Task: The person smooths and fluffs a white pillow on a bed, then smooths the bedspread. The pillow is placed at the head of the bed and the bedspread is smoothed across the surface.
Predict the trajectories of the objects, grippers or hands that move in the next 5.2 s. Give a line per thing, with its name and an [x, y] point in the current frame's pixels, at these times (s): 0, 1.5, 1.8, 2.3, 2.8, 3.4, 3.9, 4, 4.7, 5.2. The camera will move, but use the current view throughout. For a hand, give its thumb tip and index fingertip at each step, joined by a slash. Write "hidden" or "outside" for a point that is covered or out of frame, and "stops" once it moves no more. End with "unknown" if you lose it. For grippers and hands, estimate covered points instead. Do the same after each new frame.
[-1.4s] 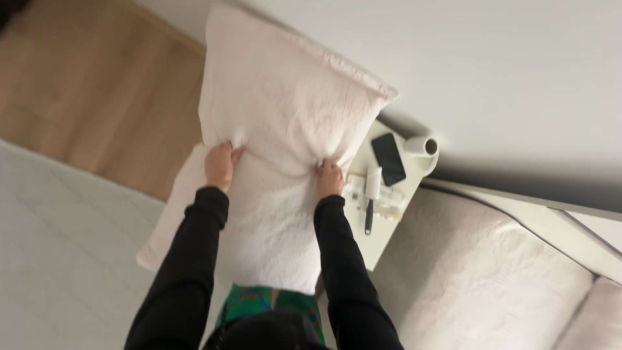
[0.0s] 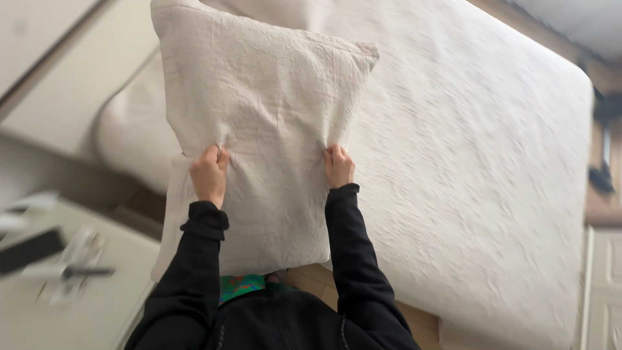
white textured pillow: [267, 151] [315, 100] [315, 101] [317, 108] [315, 117] [312, 110] [305, 122] [308, 122] [307, 125] [310, 121]
left hand: [223, 148]/[220, 162] [300, 68]/[288, 61] [303, 67]/[286, 63] [299, 68]/[287, 71] [290, 90]/[274, 93] [277, 83]/[260, 75] [260, 109]/[245, 107] [271, 112]/[258, 109] [282, 78]/[265, 76] [296, 55]/[277, 59]
right hand: [324, 153]/[329, 153] [349, 105]/[363, 98] [357, 103]/[374, 106] [356, 114]/[367, 116] [349, 124]/[360, 130] [361, 133]/[370, 137] [342, 151]/[356, 156] [338, 158]/[348, 157] [356, 135]/[369, 143] [368, 127]/[374, 123]

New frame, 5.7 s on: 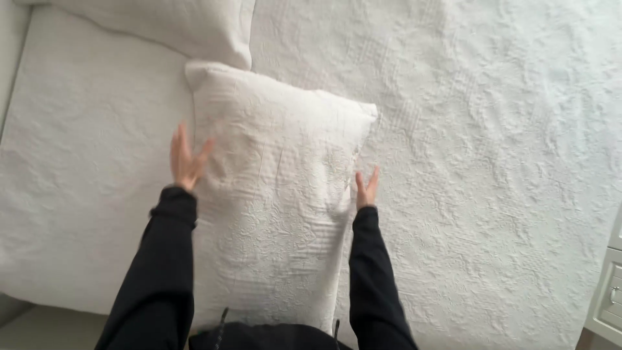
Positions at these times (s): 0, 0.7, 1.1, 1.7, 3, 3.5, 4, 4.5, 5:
white textured pillow: [272, 196] [273, 196] [279, 191] [282, 166] [279, 182] [282, 177] [277, 173] [276, 178] [275, 181]
left hand: [232, 146]/[209, 131] [226, 176]/[205, 165] [238, 186]/[216, 173] [228, 179]/[208, 167] [244, 155]/[221, 141] [269, 137]/[249, 119] [281, 176]/[275, 146] [285, 160]/[288, 148] [275, 163]/[249, 143]
right hand: [337, 172]/[356, 164] [320, 199]/[330, 188] [320, 203]/[344, 191] [325, 196]/[341, 193] [320, 179]/[335, 169] [319, 155]/[351, 139] [286, 180]/[308, 152] [305, 177]/[304, 176] [291, 170]/[304, 170]

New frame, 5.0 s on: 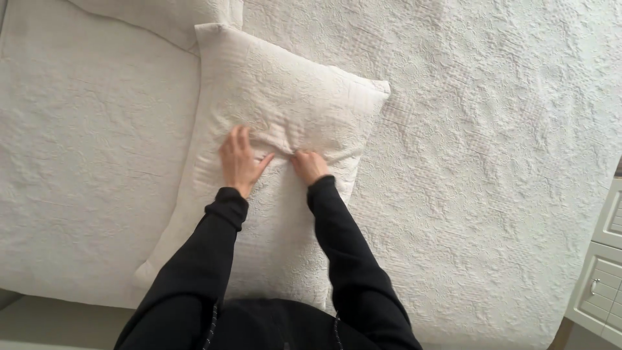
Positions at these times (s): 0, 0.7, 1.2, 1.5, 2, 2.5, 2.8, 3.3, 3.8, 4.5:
white textured pillow: [275, 170] [276, 167] [271, 160] [273, 160] [273, 155] [274, 162] [271, 166] [271, 139] [274, 140] [266, 152]
left hand: [276, 152]/[250, 132] [257, 149]/[253, 163] [252, 143]/[246, 153] [266, 173]/[233, 164] [255, 167]/[245, 183] [249, 168]/[225, 142] [265, 183]/[255, 158] [265, 195]/[261, 173] [266, 221]/[266, 198] [264, 172]/[256, 146]
right hand: [291, 160]/[303, 160] [307, 164]/[311, 175] [297, 161]/[300, 166] [280, 183]/[319, 170] [307, 178]/[309, 183] [309, 173]/[333, 157] [281, 190]/[292, 167] [268, 203]/[281, 180] [270, 222]/[274, 201] [278, 175]/[296, 151]

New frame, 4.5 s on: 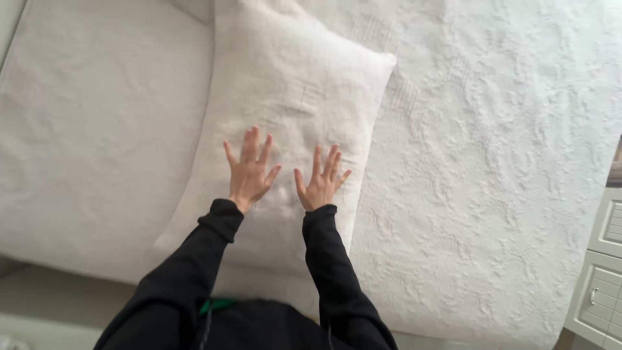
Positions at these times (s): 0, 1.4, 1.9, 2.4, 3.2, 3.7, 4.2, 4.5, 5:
white textured pillow: [284, 146] [290, 140] [278, 145] [281, 132] [283, 130] [283, 139] [286, 146] [262, 160] [181, 200]
left hand: [280, 166]/[274, 138] [230, 91]/[209, 84] [228, 117]/[215, 120] [247, 115]/[219, 97] [292, 130]/[288, 100] [309, 145]/[321, 111] [309, 127]/[298, 118] [261, 131]/[241, 129] [144, 146]/[129, 160]
right hand: [293, 170]/[314, 147] [360, 125]/[378, 123] [342, 152]/[353, 148] [326, 148]/[353, 144] [309, 166]/[330, 148] [275, 177]/[301, 154] [297, 173]/[299, 178] [288, 180]/[286, 182] [221, 180]/[223, 184]

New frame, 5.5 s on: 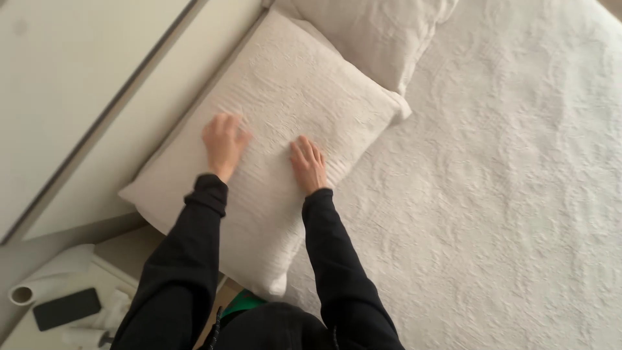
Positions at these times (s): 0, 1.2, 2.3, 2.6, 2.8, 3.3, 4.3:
white textured pillow: [264, 156] [272, 122] [274, 137] [268, 135] [258, 135] [248, 159] hidden
left hand: [250, 133]/[241, 121] [289, 163]/[282, 137] [288, 176]/[285, 154] [282, 191]/[280, 170] [286, 205]/[283, 184] [334, 251]/[331, 231] outside/[452, 332]
right hand: [293, 155]/[292, 141] [287, 172]/[317, 158] [286, 185]/[293, 166] [285, 199]/[288, 180] [297, 211]/[301, 192] [340, 250]/[352, 233] outside/[498, 349]

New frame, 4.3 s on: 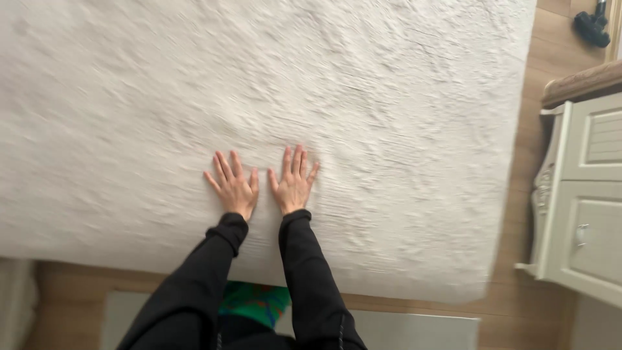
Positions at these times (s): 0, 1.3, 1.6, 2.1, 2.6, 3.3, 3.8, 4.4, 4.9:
left hand: [256, 175]/[235, 157] [392, 177]/[375, 163] [339, 160]/[320, 147] [242, 63]/[217, 46] outside outside outside [160, 15]/[132, 4] [143, 27]/[109, 21]
right hand: [268, 174]/[286, 152] [409, 177]/[407, 152] [362, 152]/[350, 134] [262, 21]/outside outside outside outside outside outside

